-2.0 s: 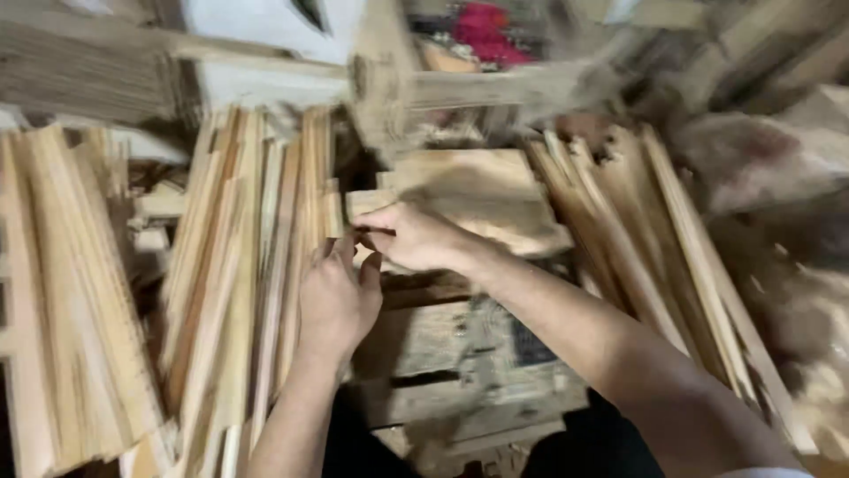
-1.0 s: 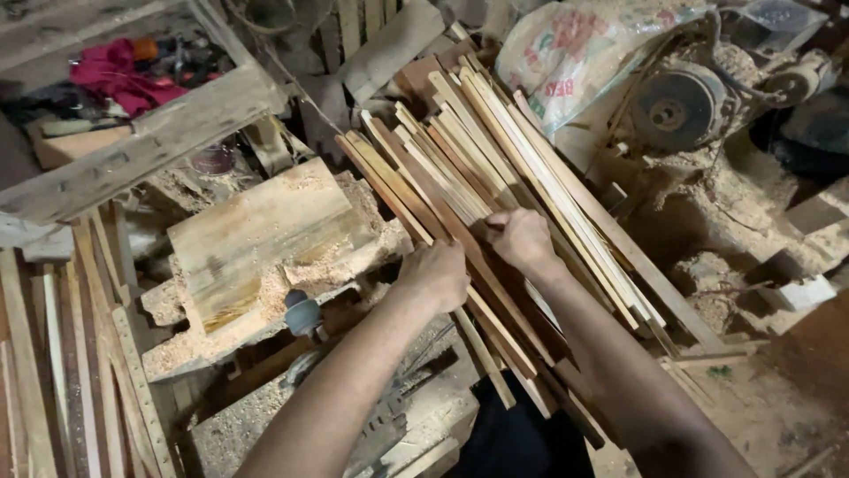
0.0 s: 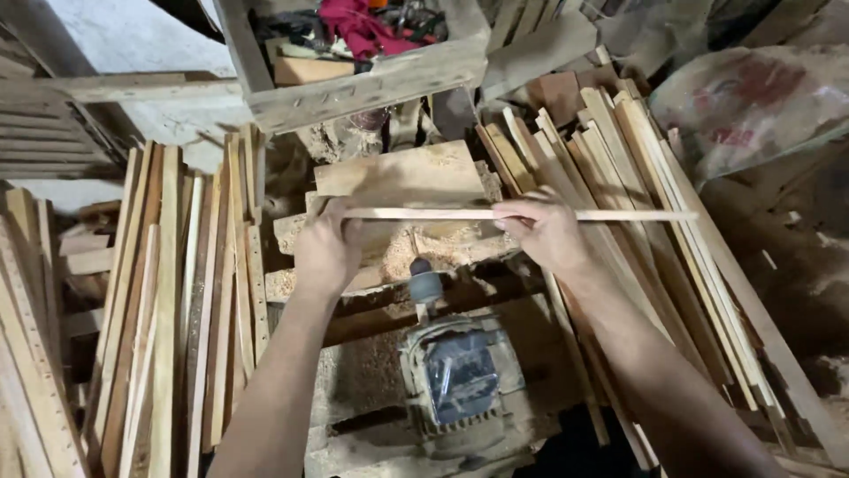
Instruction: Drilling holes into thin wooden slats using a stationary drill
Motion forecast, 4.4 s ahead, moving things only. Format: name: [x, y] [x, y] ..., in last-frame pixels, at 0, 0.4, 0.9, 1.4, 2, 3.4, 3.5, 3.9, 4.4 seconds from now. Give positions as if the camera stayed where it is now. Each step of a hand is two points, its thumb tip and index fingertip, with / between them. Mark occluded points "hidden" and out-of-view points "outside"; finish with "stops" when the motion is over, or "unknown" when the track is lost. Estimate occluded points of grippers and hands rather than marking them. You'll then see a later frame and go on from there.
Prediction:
thin pale pinkish wooden slat: [515, 214] [501, 206] [524, 201] [525, 197] [526, 201] [512, 202] [505, 202] stops
left hand: [363, 228]/[359, 207] [371, 234]/[368, 227] [393, 233]/[393, 221] [395, 235]/[394, 227] [395, 240]/[394, 232] [386, 233]/[385, 228] [378, 239]/[376, 231] stops
right hand: [499, 223]/[493, 210] [454, 224]/[447, 212] [429, 226]/[436, 213] [434, 223]/[440, 213] [437, 228]/[442, 217] [421, 225]/[429, 205] [440, 222]/[447, 206] stops

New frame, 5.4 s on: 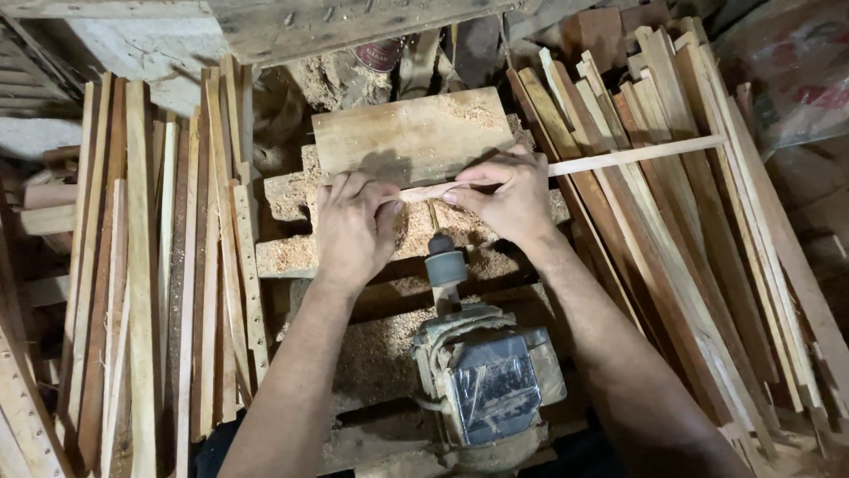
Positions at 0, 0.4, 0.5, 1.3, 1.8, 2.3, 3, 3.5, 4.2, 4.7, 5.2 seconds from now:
thin pale pinkish wooden slat: [533, 173] [529, 173] [528, 175] [519, 173] [515, 177] [502, 172] [498, 181] [486, 177] [480, 184] [468, 185] [461, 186]

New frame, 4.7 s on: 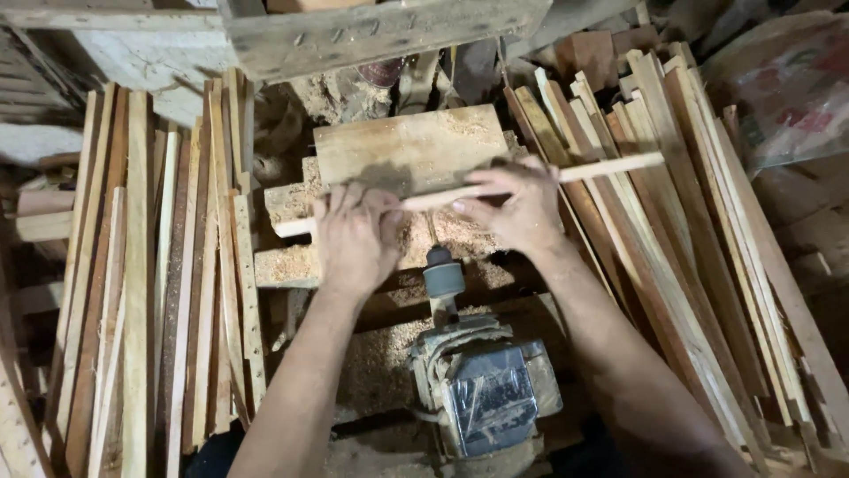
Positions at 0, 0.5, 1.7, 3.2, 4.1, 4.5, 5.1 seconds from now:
thin pale pinkish wooden slat: [470, 194] [462, 195] [443, 197] [422, 205] [401, 209] [387, 203] [382, 211]

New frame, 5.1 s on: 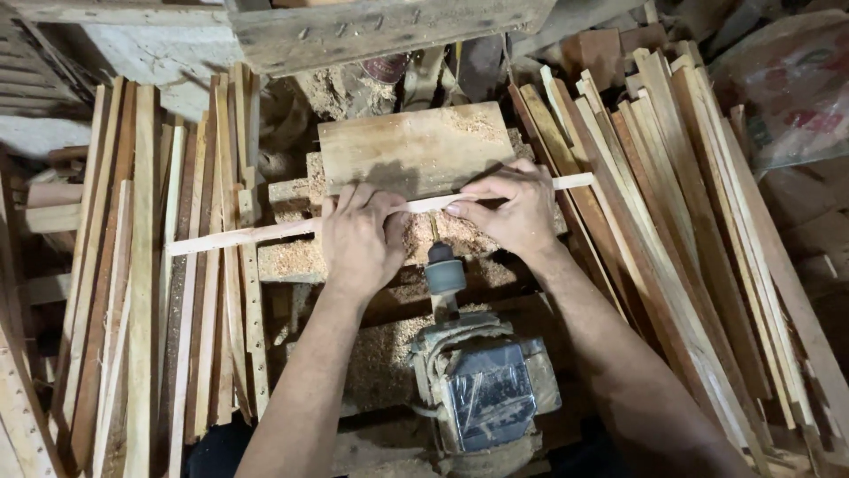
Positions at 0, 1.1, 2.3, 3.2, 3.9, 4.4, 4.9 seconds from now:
thin pale pinkish wooden slat: [382, 212] [361, 218] [338, 221] [318, 222] [301, 217] [297, 226] [281, 221]

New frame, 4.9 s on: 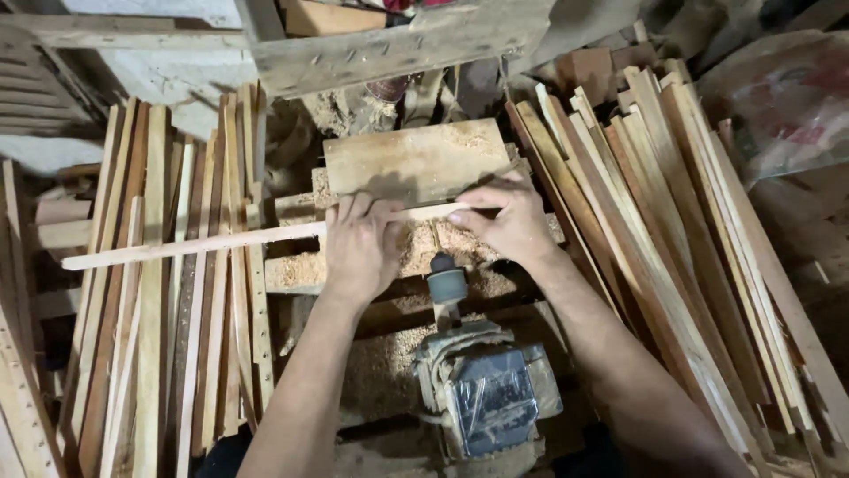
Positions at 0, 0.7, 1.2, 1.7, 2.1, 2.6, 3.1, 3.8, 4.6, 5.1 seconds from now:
thin pale pinkish wooden slat: [289, 232] [284, 241] [265, 242] [263, 246] [247, 242] [244, 249] [224, 249] [226, 251] [213, 248] [226, 306]
left hand: [398, 229]/[397, 216] [404, 232]/[403, 224] [408, 228]/[404, 217] [407, 230]/[404, 224] [405, 227]/[402, 213] [407, 225]/[407, 220] [395, 225]/[398, 217] [406, 229]/[405, 220] [409, 229]/[406, 221] [257, 301]/[253, 295]
right hand: [454, 217]/[461, 202] [455, 222]/[461, 212] [452, 219]/[457, 207] [453, 222]/[458, 210] [453, 217]/[455, 203] [455, 222]/[458, 209] [452, 217]/[451, 207] [448, 220]/[448, 209] [450, 219]/[448, 209] [435, 230]/[436, 209]

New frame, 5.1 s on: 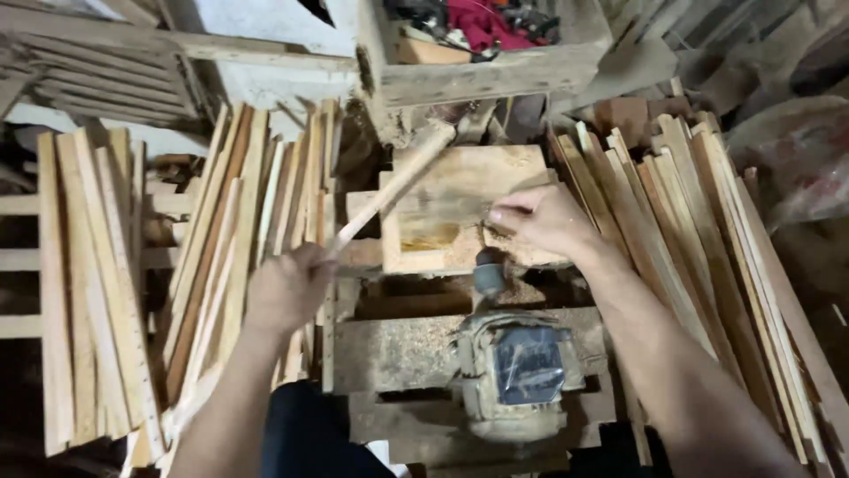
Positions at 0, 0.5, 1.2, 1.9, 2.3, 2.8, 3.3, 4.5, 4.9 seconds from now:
thin pale pinkish wooden slat: [312, 270] [184, 296] [58, 305] [85, 324] hidden hidden hidden hidden hidden
flat cream wooden slat: hidden hidden hidden hidden hidden [679, 274] [698, 281] [645, 238] [574, 214]
left hand: [330, 273]/[325, 269] [192, 254]/[216, 265] [125, 380]/[119, 383] [262, 282]/[255, 275] [511, 245]/[510, 230] [611, 271]/[624, 264] [622, 291]/[615, 282] [532, 211]/[533, 217] [428, 219]/[425, 200]
right hand: [489, 222]/[490, 207] [227, 345]/[242, 331] [94, 350]/[110, 317] [250, 262]/[248, 255] [513, 226]/[518, 212] [661, 264]/[663, 262] [668, 266]/[675, 262] [622, 242]/[626, 222] [565, 225]/[559, 204]

